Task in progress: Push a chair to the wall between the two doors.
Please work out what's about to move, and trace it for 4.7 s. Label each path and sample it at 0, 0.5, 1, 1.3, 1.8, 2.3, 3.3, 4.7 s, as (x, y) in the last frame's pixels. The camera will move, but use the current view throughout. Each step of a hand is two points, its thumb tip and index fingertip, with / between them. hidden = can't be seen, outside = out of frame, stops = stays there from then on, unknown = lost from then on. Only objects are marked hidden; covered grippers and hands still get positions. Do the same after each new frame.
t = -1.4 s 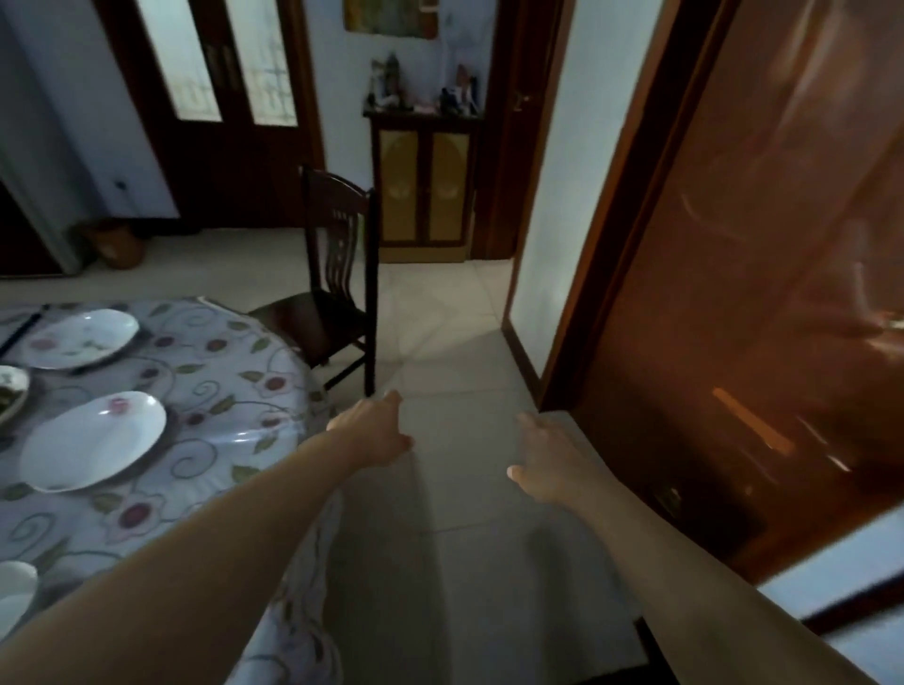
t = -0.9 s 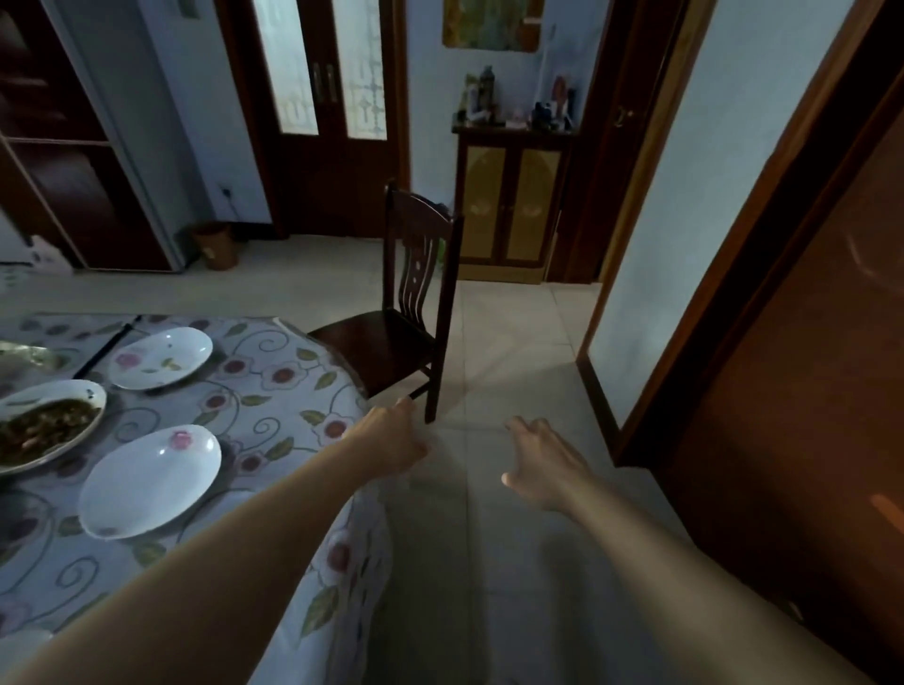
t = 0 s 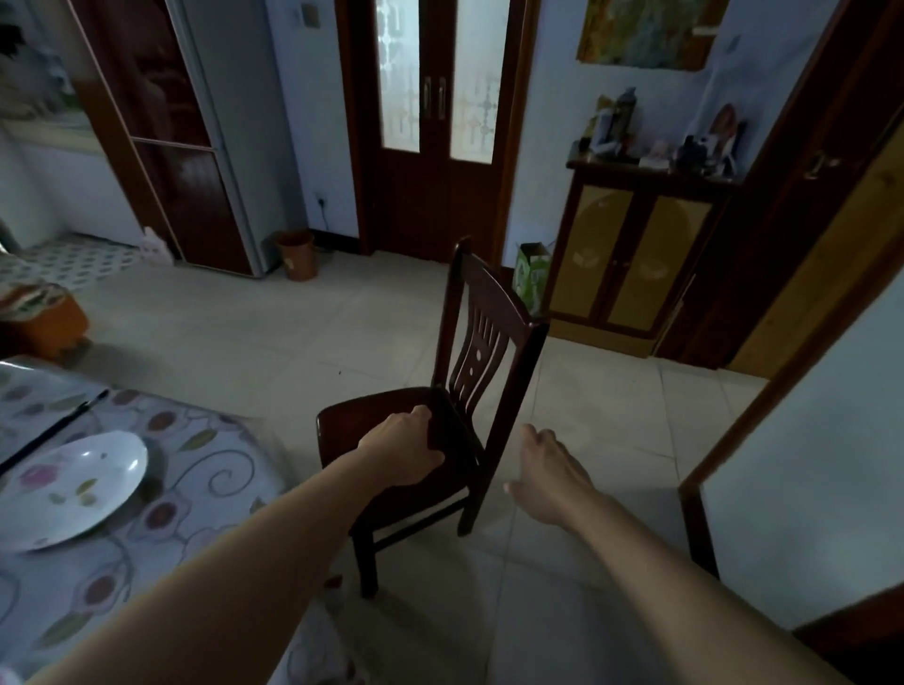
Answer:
dark wooden chair: (455, 410) (464, 412) (462, 406) (463, 415) (469, 412) (571, 405) (754, 478) (756, 481)
left hand: (440, 450)/(426, 411) (484, 335)/(473, 313) (489, 294)/(495, 265) (492, 285)/(500, 281) (500, 284)/(504, 281) (608, 276)/(612, 278) (894, 355)/(903, 362) (857, 369)/(901, 372)
right hand: (504, 481)/(520, 442) (521, 338)/(528, 309) (505, 305)/(514, 290) (501, 310)/(509, 302) (502, 301)/(513, 298) (607, 296)/(621, 293) (893, 384)/outside (866, 392)/outside

